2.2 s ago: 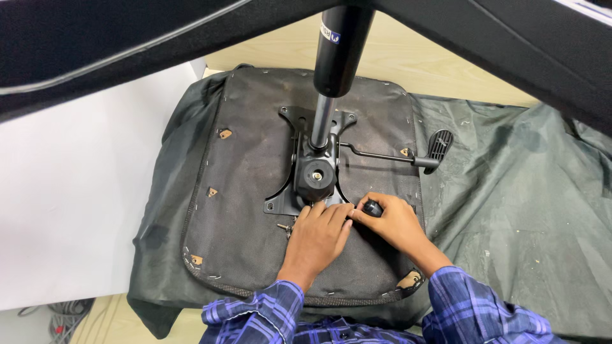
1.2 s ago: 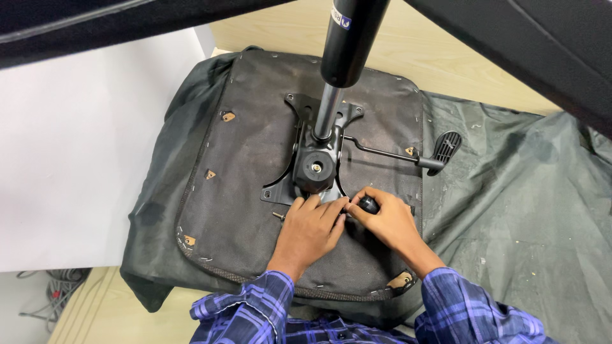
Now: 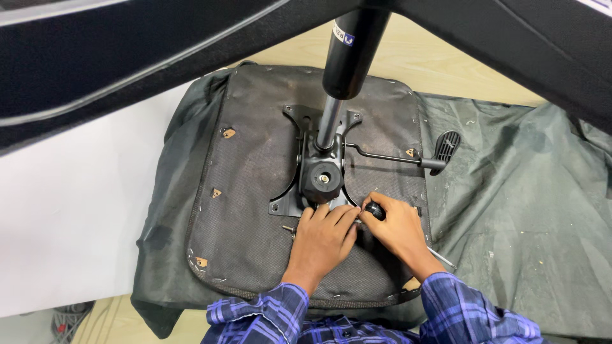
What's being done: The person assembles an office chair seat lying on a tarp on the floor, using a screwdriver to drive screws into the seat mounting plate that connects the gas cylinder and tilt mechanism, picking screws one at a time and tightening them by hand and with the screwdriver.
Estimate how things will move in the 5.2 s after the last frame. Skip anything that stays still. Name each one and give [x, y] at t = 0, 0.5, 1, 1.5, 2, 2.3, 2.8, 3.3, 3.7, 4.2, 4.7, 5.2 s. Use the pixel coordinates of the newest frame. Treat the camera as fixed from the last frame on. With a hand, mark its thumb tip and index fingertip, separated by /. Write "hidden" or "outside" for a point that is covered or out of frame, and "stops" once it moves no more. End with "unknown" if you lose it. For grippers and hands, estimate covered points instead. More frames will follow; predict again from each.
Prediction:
black-handled screwdriver: [378, 212] [384, 209] [384, 208] [383, 209] [383, 209] [402, 216] [404, 187] [400, 195] [393, 195] [387, 199] stops
left hand: [355, 227]/[356, 208] [358, 225]/[357, 209] [357, 221]/[360, 211] [359, 222]/[352, 212] [359, 221]/[351, 212] [359, 223]/[354, 214] [359, 222]/[356, 215] [361, 223]/[353, 217] stops
right hand: [363, 212]/[366, 207] [370, 211]/[370, 208] [371, 209]/[371, 208] [369, 210]/[371, 209] [372, 212]/[369, 213] [381, 189]/[377, 180] [418, 166]/[426, 150] [414, 176]/[427, 161] [422, 180]/[419, 156] [409, 192]/[401, 168] [402, 191]/[398, 169] [402, 190]/[400, 162]

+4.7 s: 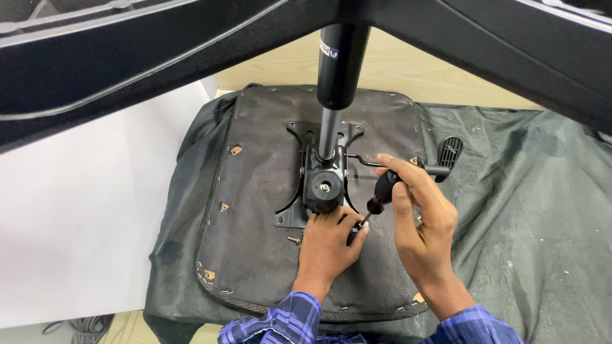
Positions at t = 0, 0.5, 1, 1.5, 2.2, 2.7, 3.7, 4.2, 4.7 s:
right hand: [394, 189]/[388, 167] [394, 188]/[390, 161] [399, 194]/[393, 170] [401, 198]/[394, 172] [379, 183]/[386, 164] [381, 180]/[387, 162] [393, 194]/[388, 175] [393, 191]/[388, 169] [380, 190]/[386, 169]

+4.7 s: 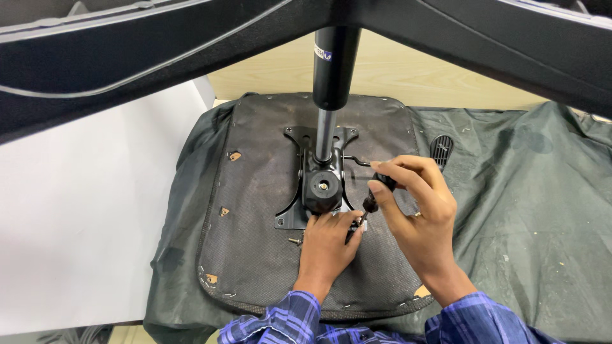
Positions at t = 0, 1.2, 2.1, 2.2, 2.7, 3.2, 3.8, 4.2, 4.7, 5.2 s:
left hand: [362, 228]/[358, 215] [391, 205]/[372, 181] [386, 206]/[370, 182] [389, 213]/[371, 181] [384, 210]/[367, 189] [383, 206]/[368, 190] [385, 201]/[369, 175] [389, 200]/[374, 183] [393, 208]/[377, 183] [393, 208]/[374, 186]
right hand: [373, 181]/[378, 161] [385, 186]/[385, 165] [379, 188]/[378, 170] [375, 189]/[381, 170] [371, 190]/[378, 168] [385, 187]/[380, 166] [382, 181]/[384, 159] [392, 176]/[386, 157] [387, 181]/[384, 160] [387, 178]/[385, 159]

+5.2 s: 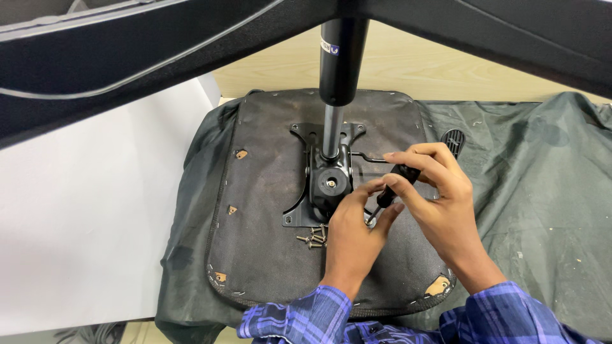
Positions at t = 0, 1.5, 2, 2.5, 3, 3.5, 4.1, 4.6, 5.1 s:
left hand: [398, 206]/[378, 183] [397, 201]/[379, 186] [398, 203]/[380, 175] [394, 204]/[379, 186] [393, 204]/[375, 191] [394, 205]/[377, 189] [386, 198]/[379, 181] [381, 217]/[369, 199] [368, 227]/[366, 213]

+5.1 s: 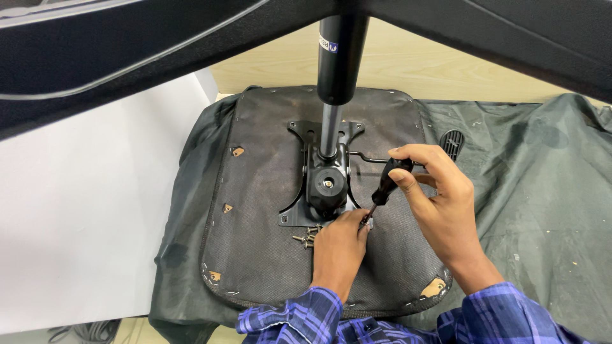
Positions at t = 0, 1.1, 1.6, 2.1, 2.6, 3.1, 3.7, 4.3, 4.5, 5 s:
black-handled screwdriver: [384, 190] [385, 192] [385, 190] [383, 192] [381, 194] [382, 192] [367, 193] [324, 189] [312, 183] [298, 180]
metal screw: hidden hidden hidden hidden hidden [322, 247] [282, 216] [278, 211] [279, 213] [284, 212]
left hand: [368, 225]/[366, 211] [368, 223]/[365, 213] [362, 229]/[365, 219] [338, 252]/[341, 244] [334, 254]/[327, 236] [332, 249]/[320, 245] [283, 218]/[279, 216] [283, 213]/[275, 208] [283, 213]/[278, 208] [285, 215]/[281, 209]
right hand: [393, 172]/[397, 153] [396, 177]/[392, 155] [391, 173]/[394, 151] [383, 181]/[392, 152] [378, 182]/[388, 153] [387, 179]/[402, 149] [373, 180]/[390, 148] [318, 188]/[321, 152] [307, 186]/[309, 149] [289, 182]/[292, 144]

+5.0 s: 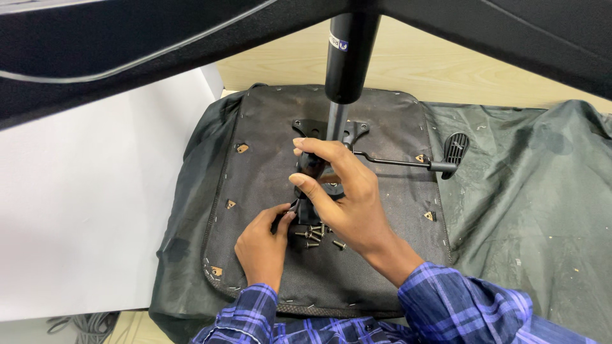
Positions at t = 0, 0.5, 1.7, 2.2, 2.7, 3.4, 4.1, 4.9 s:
black-handled screwdriver: [304, 178] [305, 177] [283, 182] [272, 181] [278, 185] [273, 188] [276, 188] [286, 192]
left hand: [290, 213]/[285, 207] [292, 214]/[287, 207] [293, 219]/[285, 211] [292, 220]/[283, 216] [294, 220]/[283, 214] [293, 220]/[283, 216] [303, 206]/[269, 193] [301, 203]/[272, 195]
right hand: [295, 179]/[299, 141] [294, 184]/[296, 149] [284, 180]/[269, 151] [272, 187]/[257, 159] [265, 193]/[256, 167] [277, 195]/[259, 169] [285, 192]/[265, 164] [271, 200]/[268, 177]

